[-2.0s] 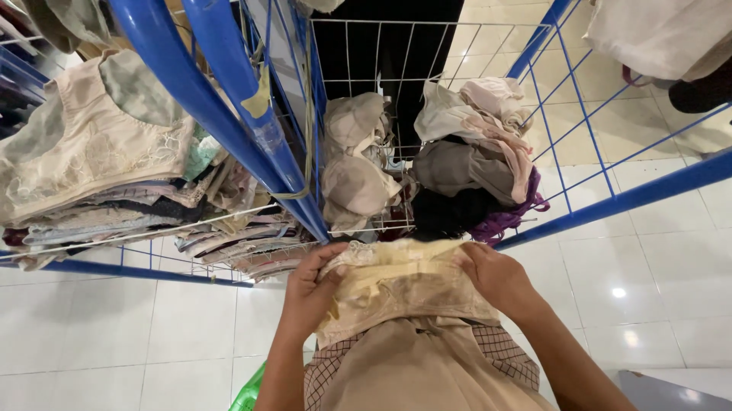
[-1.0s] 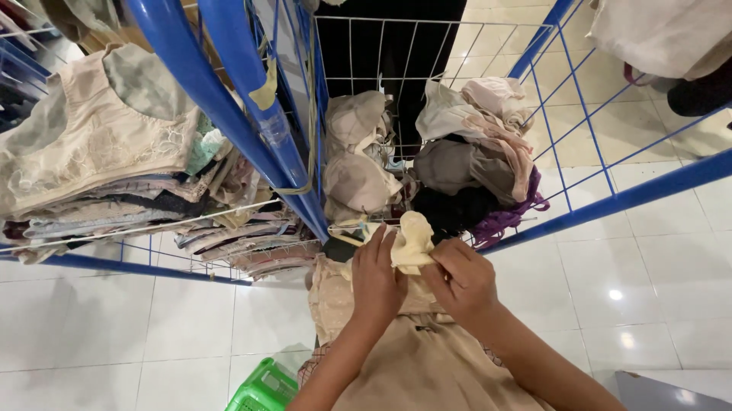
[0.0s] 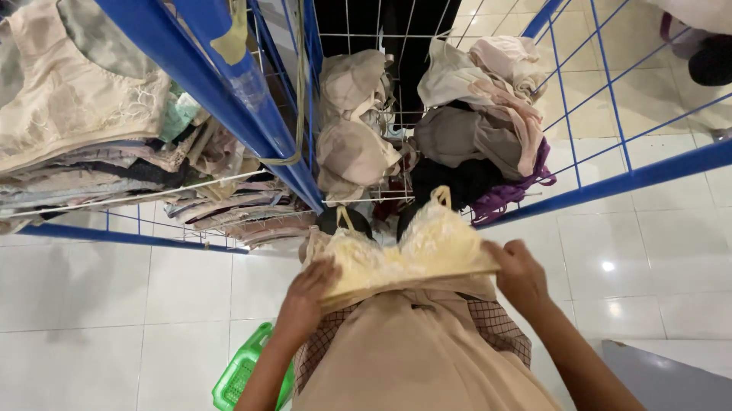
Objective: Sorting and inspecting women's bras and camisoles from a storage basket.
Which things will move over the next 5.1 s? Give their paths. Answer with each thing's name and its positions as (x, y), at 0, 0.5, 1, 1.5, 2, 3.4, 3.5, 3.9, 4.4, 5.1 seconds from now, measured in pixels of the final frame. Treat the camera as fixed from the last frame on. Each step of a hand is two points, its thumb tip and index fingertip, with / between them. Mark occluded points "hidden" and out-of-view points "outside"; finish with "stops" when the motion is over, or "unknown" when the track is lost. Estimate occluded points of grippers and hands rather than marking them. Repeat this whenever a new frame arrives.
yellow lace bra: (406, 263) (398, 276) (399, 275) (398, 260) (388, 250) (408, 260) stops
light pink bralette: (510, 112) (510, 112) (510, 112) (510, 112) (510, 112) (474, 88) (460, 101) (433, 154) (415, 229) (395, 282)
left hand: (313, 287)/(339, 266) (326, 316)/(333, 282) (343, 245)/(335, 240) (325, 243)/(314, 234) (351, 267)/(343, 243) (378, 211)/(378, 188) (383, 199)/(375, 168) (363, 197)/(355, 165) (309, 271)/(328, 248) (346, 270)/(323, 258)
right hand: (491, 260)/(487, 244) (484, 290)/(478, 263) (442, 236)/(451, 224) (453, 232)/(460, 221) (421, 256)/(434, 222) (509, 66)/(502, 40) (493, 78)/(469, 54) (505, 143)/(479, 120) (510, 212)/(494, 211) (469, 287)/(470, 275)

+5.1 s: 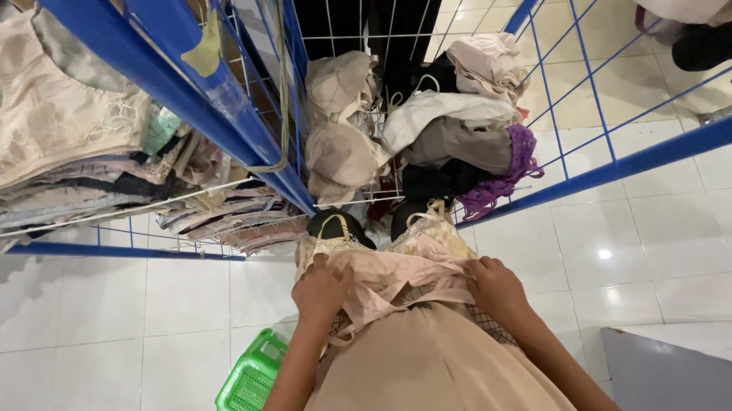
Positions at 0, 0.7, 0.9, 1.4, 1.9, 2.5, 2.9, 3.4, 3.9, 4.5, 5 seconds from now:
light pink bralette: (395, 277) (401, 233) (404, 253) (395, 243) (394, 270) (390, 265) (390, 264) (385, 262) (390, 262) stops
white camisole: (435, 112) (435, 112) (435, 112) (435, 112) (435, 112) (435, 112) (435, 112) (435, 112) (439, 22) outside (417, 60)
left hand: (346, 268)/(323, 258) (262, 267)/(270, 257) (269, 271)/(276, 258) (297, 289)/(291, 256) (310, 317)/(306, 286) (307, 297)/(300, 295) (301, 295)/(300, 278) (346, 269)/(333, 244) (350, 224)/(348, 203) (372, 205)/(377, 192) (389, 188)/(372, 156)
right hand: (468, 279)/(468, 267) (543, 233)/(532, 218) (546, 228)/(535, 216) (501, 246)/(492, 237) (487, 277)/(479, 265) (482, 271)/(475, 260) (478, 269)/(474, 250) (420, 260)/(431, 220) (442, 136)/(443, 121) (471, 62)/(466, 67) (406, 162)/(401, 156)

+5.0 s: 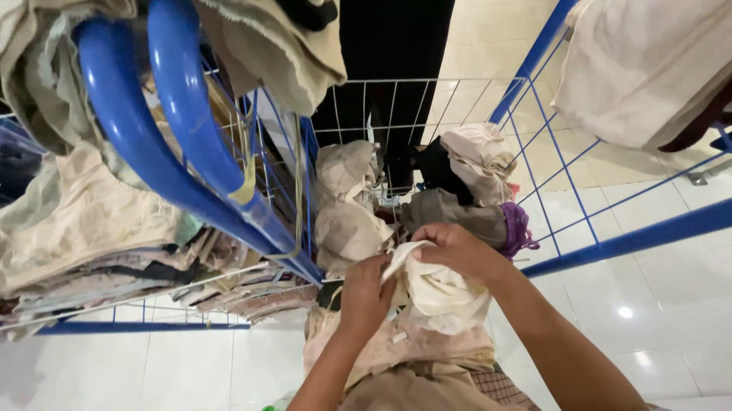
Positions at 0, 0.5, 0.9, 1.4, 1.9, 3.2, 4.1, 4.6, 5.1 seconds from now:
white camisole: (440, 288) (411, 288) (411, 291) (406, 288) (404, 289) (415, 330) (427, 286) (414, 354) (412, 354)
left hand: (401, 279)/(384, 250) (344, 280)/(350, 282) (404, 304)/(395, 272) (310, 311)/(316, 289) (286, 322)/(295, 297) (377, 371)/(376, 341) (332, 337)/(337, 308) (344, 407)/(345, 384) (347, 341)/(337, 349)
right hand: (417, 256)/(411, 249) (480, 262)/(466, 241) (426, 294)/(411, 270) (500, 252)/(492, 236) (515, 268)/(498, 243) outside/(391, 339) (497, 278)/(492, 253) (498, 359)/(500, 351) (471, 324)/(478, 325)

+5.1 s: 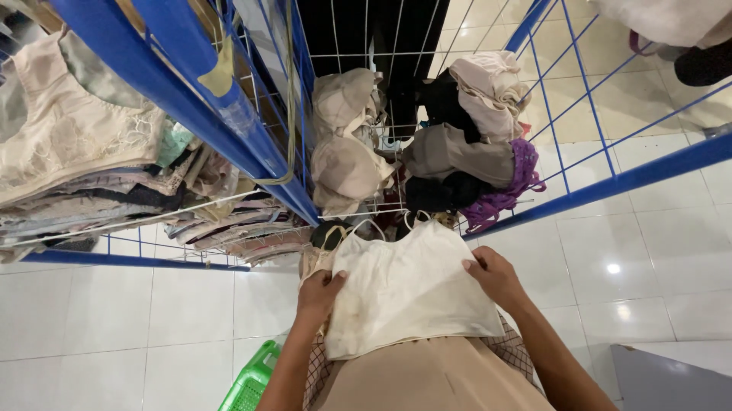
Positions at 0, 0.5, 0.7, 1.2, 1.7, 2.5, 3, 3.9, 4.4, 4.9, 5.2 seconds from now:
white camisole: (406, 288) (411, 279) (412, 305) (394, 276) (395, 278) (394, 268) (397, 280) (372, 262) (367, 257) (368, 266) (398, 269)
gray seamless bra: (457, 155) (457, 155) (457, 155) (457, 155) (457, 155) (457, 155) (457, 155) (457, 155) (457, 155) (457, 155) (433, 149)
left hand: (342, 275)/(332, 283) (311, 318)/(316, 304) (306, 319)/(316, 292) (317, 260)/(322, 268) (337, 273)/(317, 258) (341, 284)/(327, 286) (334, 298)/(317, 296) (363, 275)/(353, 248) (352, 272)/(345, 247) (354, 274)/(345, 251) (356, 273)/(351, 254)
right hand: (466, 262)/(473, 264) (523, 286)/(535, 287) (523, 276)/(518, 278) (460, 220)/(467, 226) (453, 241)/(460, 228) (448, 248)/(464, 257) (461, 255)/(468, 259) (405, 261)/(420, 232) (395, 260)/(411, 229) (403, 256)/(419, 225) (446, 161)/(463, 133)

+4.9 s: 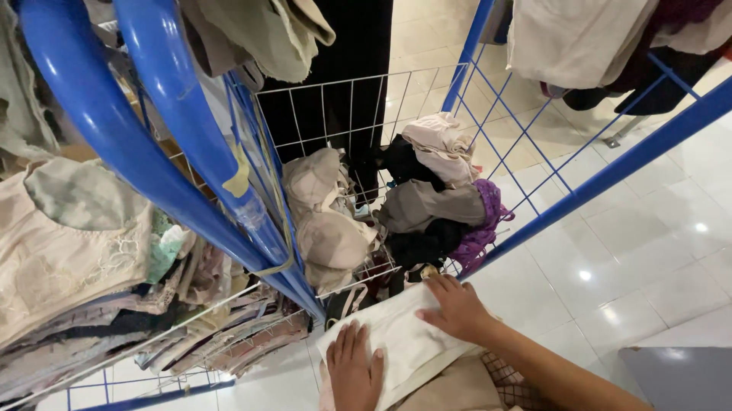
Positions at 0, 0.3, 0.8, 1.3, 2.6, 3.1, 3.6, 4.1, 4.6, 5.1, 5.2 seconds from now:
white camisole: (395, 340) (422, 333) (417, 338) (413, 312) stops
gray seamless bra: (429, 205) (416, 205) (434, 168) (401, 252) (429, 308) (388, 281) (405, 274) (397, 306) (420, 339) (408, 314) (410, 301)
left hand: (378, 351)/(362, 328) (379, 349)/(368, 329) (374, 353)/(363, 335) (409, 345)/(375, 315) (401, 295)/(387, 271) (411, 269)/(409, 260) (332, 310)/(329, 288) (306, 373)/(309, 340) outside/(342, 409) (324, 393)/(316, 367) (312, 393)/(307, 371)
right hand: (421, 317)/(426, 280) (433, 213)/(441, 185) (455, 136)/(463, 129) (423, 226)/(414, 218) (429, 263)/(412, 252) (414, 305)/(433, 253) (504, 261)/(483, 235) (492, 249)/(481, 240) (526, 320)/(503, 294) (507, 253)/(506, 234) (524, 247)/(520, 231)

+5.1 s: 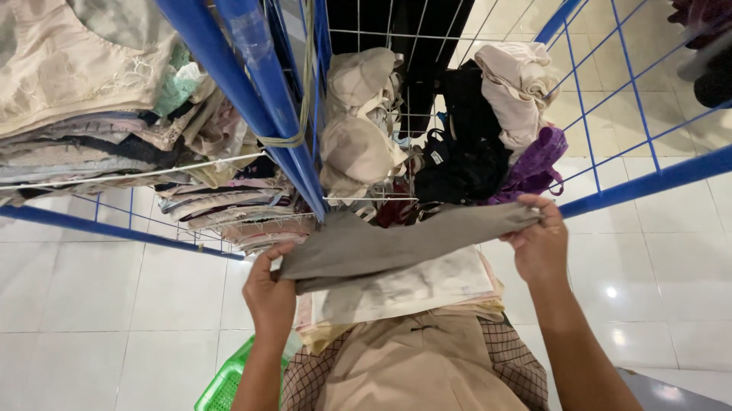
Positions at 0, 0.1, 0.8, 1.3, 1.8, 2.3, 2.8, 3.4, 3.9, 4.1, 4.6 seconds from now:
gray seamless bra: (395, 242) (401, 228) (400, 277) (401, 276) (403, 282) (403, 283) (412, 268) (412, 272) (407, 272) stops
black bra: (460, 171) (460, 171) (460, 171) (460, 171) (460, 171) (460, 171) (460, 171) (441, 176) (512, 103) (493, 122) (494, 146)
left hand: (289, 271)/(290, 246) (277, 263)/(278, 240) (304, 335)/(307, 314) (366, 255)/(353, 230) (334, 255)/(323, 242) (323, 263)/(313, 253) (369, 259)/(363, 242) (366, 252)/(360, 236) (361, 250)/(357, 235) stops
right hand: (518, 219)/(526, 199) (539, 215)/(542, 195) (518, 288)/(497, 276) (430, 227)/(435, 211) (432, 227)/(442, 226) (441, 229)/(449, 227) (497, 131)/(512, 121) (459, 188)/(467, 172) (543, 101)/(550, 84) (535, 104)/(541, 94) (519, 108)/(512, 123)

